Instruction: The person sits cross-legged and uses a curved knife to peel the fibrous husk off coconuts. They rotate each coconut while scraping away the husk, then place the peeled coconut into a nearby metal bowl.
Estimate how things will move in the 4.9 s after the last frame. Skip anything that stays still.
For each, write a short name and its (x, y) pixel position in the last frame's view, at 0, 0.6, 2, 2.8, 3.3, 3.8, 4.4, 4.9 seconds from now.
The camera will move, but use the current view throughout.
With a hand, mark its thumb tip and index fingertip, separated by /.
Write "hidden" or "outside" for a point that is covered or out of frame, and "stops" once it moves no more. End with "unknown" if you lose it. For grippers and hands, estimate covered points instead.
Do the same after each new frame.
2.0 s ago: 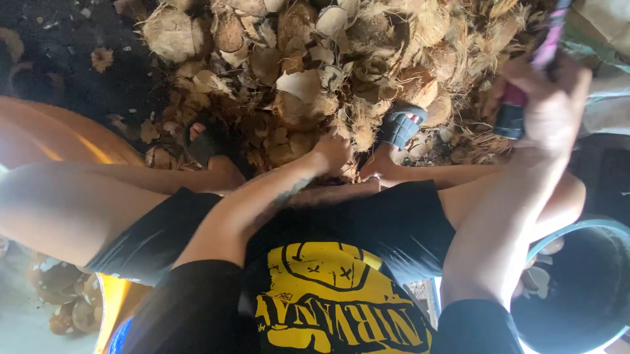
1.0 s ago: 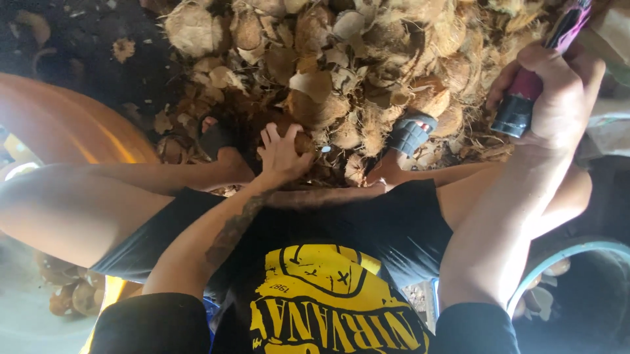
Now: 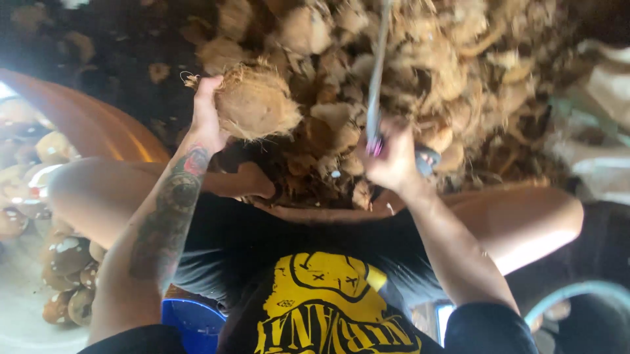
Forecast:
curved knife with pink and black handle: (375, 98) (324, 100) (327, 133) (440, 271) (440, 200) (345, 110) (372, 90) (373, 91)
brown fibrous coconut: (254, 103) (245, 86) (288, 118) (279, 116) (272, 111) (267, 110) (273, 112) (303, 128)
left hand: (224, 74)/(238, 78) (197, 71)/(242, 67) (250, 109)/(267, 107) (239, 114)/(253, 106) (232, 106)/(251, 96) (232, 109)/(251, 95) (241, 97)/(265, 93) (270, 96)/(290, 104)
right hand: (366, 143)/(365, 146) (335, 150)/(335, 151) (320, 189)/(316, 191) (340, 205)/(337, 208) (322, 196)/(321, 203) (335, 151)/(336, 163) (359, 121)/(372, 126) (351, 85)/(332, 129)

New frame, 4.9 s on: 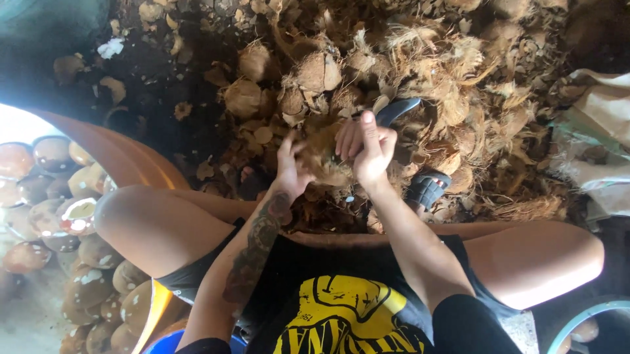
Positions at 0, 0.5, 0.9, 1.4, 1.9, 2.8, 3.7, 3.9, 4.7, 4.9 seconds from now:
brown fibrous coconut: (323, 155) (338, 172) (321, 162) (303, 153) (331, 180) (329, 174) (338, 184) (335, 176) (327, 152) (329, 156)
tuft of coconut husk: (346, 140) (378, 141) (581, 87) hidden hidden hidden hidden hidden hidden hidden
left hand: (290, 128)/(306, 134) (341, 191)/(347, 145) (302, 151)/(324, 142) (283, 140)/(290, 133) (329, 183)/(334, 149) (316, 173)/(326, 144) (332, 201)/(348, 155) (326, 181)/(339, 138) (314, 135)/(314, 135) (317, 139)/(316, 142)
right hand: (370, 116)/(353, 156) (417, 103)/(401, 119) (594, 87)/(594, 90) (448, 161)/(450, 146) (334, 142)/(333, 148) (523, 104)/(488, 129) (365, 154)/(365, 157) (378, 143)/(375, 147) (333, 165)/(343, 155) (342, 159)/(342, 161)

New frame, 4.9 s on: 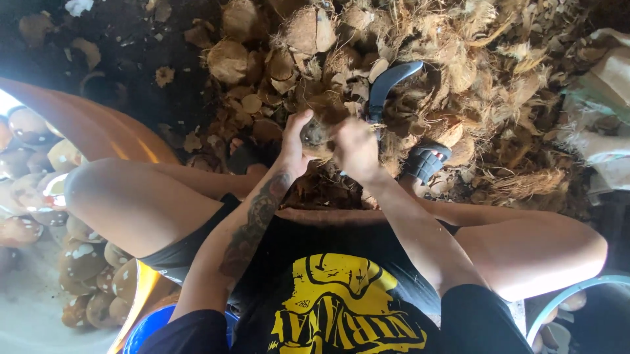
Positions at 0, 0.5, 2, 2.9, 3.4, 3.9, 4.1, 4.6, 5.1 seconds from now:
curved knife with pink and black handle: (379, 94) (379, 94) (379, 94) (371, 103) (355, 131) (392, 124) (372, 152) (357, 144) (316, 157)
brown fibrous coconut: (323, 128) (325, 125) (295, 122) (283, 111) (277, 107) (282, 106) (284, 109) (291, 124) (290, 126)
left hand: (310, 110)/(310, 113) (299, 101)/(320, 109) (263, 103)/(282, 95) (247, 95)/(273, 88) (241, 85)/(267, 80) (240, 87)/(272, 75) (242, 85)/(273, 76) (254, 102)/(291, 91) (267, 106)/(284, 105)
right hand: (337, 131)/(337, 134) (368, 111)/(376, 96) (484, 115)/(484, 114) (367, 136)/(384, 127) (350, 158)/(346, 167) (360, 152)/(371, 140) (348, 181)/(354, 180) (349, 192)/(347, 189) (334, 205)/(334, 205)

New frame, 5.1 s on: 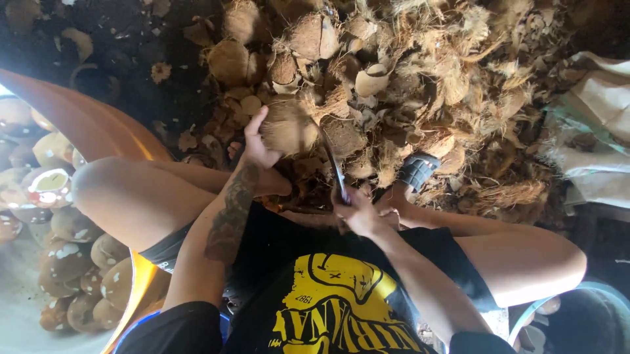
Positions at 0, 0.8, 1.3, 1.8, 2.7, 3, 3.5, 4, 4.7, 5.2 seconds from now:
curved knife with pink and black handle: (334, 165) (367, 179) (343, 178) (492, 143) (526, 140) (481, 135) (408, 218) (412, 249) (333, 185) (325, 177)
brown fibrous coconut: (289, 128) (293, 133) (301, 149) (324, 184) (323, 174) (292, 128) (296, 133) stops
left hand: (267, 107)/(284, 107) (277, 116)/(283, 111) (292, 120)/(286, 109) (322, 195)/(306, 161) (341, 170)/(328, 150) (260, 98)/(295, 102) (278, 112)/(289, 113) (287, 123)/(289, 114) (286, 126)/(289, 115) (284, 117)/(291, 115)
right hand: (333, 208)/(332, 209) (335, 221)/(332, 194) (333, 217)/(333, 219) (427, 172)/(429, 170) (440, 169)/(446, 167) (408, 175)/(408, 175) (346, 214)/(344, 211) (340, 216)/(339, 216) (334, 220)/(333, 219) (329, 213)/(331, 215)

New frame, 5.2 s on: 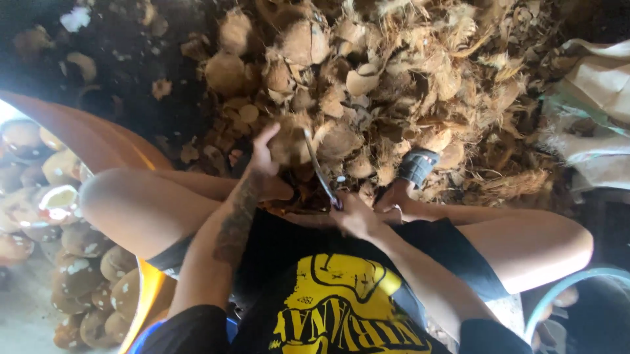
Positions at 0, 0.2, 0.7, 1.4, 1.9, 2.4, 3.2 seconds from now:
curved knife with pink and black handle: (320, 172) (338, 181) (328, 177) (348, 159) (334, 171) (317, 156) (336, 163)
left hand: (280, 124)/(288, 122) (278, 118)/(289, 122) (275, 118)/(287, 119) (271, 113)/(295, 115) (258, 113)/(283, 110) (271, 116)/(289, 118) (250, 117)/(272, 112)
right hand: (330, 213)/(332, 216) (334, 223)/(331, 223) (327, 221)/(332, 234) (334, 191)/(341, 191) (335, 207)/(334, 210) (329, 198)/(335, 201) (337, 209)/(342, 211)

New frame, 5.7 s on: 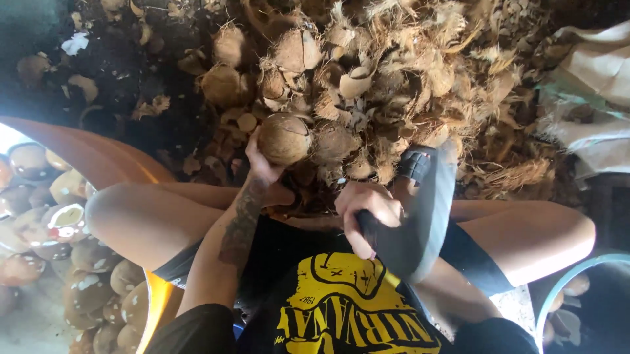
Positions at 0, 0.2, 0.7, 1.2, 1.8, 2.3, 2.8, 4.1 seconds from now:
curved knife with pink and black handle: (418, 231) (322, 167) (327, 169) (334, 180) (318, 169) (313, 169) (450, 234) (321, 163)
left hand: (256, 126)/(275, 125) (255, 126)/(274, 121) (252, 117)/(275, 113) (258, 124)/(278, 123) (258, 126)/(279, 125) (264, 125)/(277, 127) (274, 127)/(283, 122) (265, 125)/(277, 120)
right hand: (357, 203)/(358, 202) (330, 208)/(334, 209) (332, 198)/(339, 201) (333, 200)/(337, 195) (328, 206)/(334, 188) (333, 198)/(333, 204) (340, 209)/(343, 207) (324, 201)/(327, 192)

